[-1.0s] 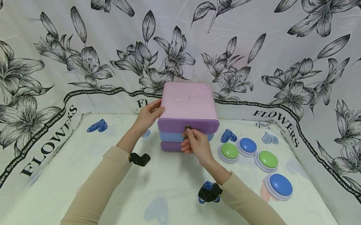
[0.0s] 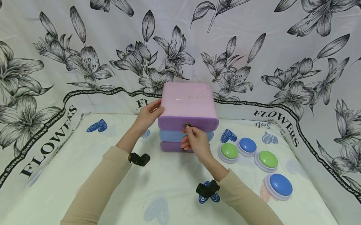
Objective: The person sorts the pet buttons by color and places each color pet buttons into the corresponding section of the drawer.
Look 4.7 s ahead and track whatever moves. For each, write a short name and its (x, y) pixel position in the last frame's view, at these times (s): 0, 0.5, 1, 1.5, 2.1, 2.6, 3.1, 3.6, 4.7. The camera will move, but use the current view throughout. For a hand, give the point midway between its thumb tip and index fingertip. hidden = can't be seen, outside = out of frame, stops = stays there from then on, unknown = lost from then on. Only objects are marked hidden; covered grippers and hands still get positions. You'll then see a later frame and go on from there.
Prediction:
right hand: (180, 130) (180, 133) (186, 140) (183, 143) (177, 142) (177, 143) (177, 144) (178, 144) (178, 147)

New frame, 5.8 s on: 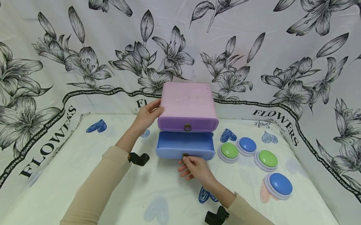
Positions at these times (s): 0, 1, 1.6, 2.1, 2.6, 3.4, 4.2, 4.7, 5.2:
blue drawer: (186, 146) (186, 152) (186, 155) (186, 157) stops
right hand: (177, 161) (177, 173) (177, 182) (177, 188) (177, 190) (177, 192) (181, 194) (199, 198) (218, 174)

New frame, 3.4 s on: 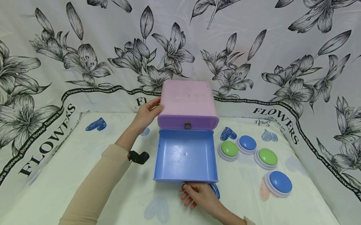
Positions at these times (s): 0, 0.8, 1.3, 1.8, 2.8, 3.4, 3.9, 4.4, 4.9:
right hand: (177, 191) (181, 192) (199, 196) (218, 172) (229, 146) (227, 148) (227, 148) (228, 147) (227, 144)

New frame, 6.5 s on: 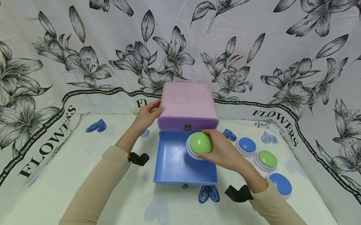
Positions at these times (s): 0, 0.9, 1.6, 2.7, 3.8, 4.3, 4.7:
green pet button: (200, 145) (178, 150) (173, 150) (174, 153) stops
right hand: (196, 144) (174, 150) (168, 150) (168, 152) (181, 148) (206, 143) (233, 134)

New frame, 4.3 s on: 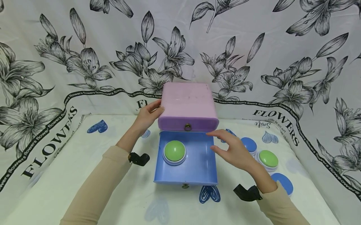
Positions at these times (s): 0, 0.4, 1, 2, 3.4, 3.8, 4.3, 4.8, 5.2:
green pet button: (267, 160) (267, 160) (267, 160) (267, 160) (263, 150) (251, 145) (233, 145) (215, 148) (203, 155)
right hand: (206, 142) (233, 134) (260, 135) (266, 157) (262, 148) (249, 145) (231, 145) (213, 149) (200, 155)

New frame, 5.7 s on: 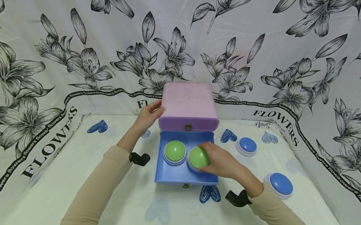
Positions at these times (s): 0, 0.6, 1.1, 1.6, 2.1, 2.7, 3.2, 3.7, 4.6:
right hand: (195, 160) (193, 162) (192, 160) (191, 159) (188, 170) (183, 200) (180, 202) (179, 197) (179, 194)

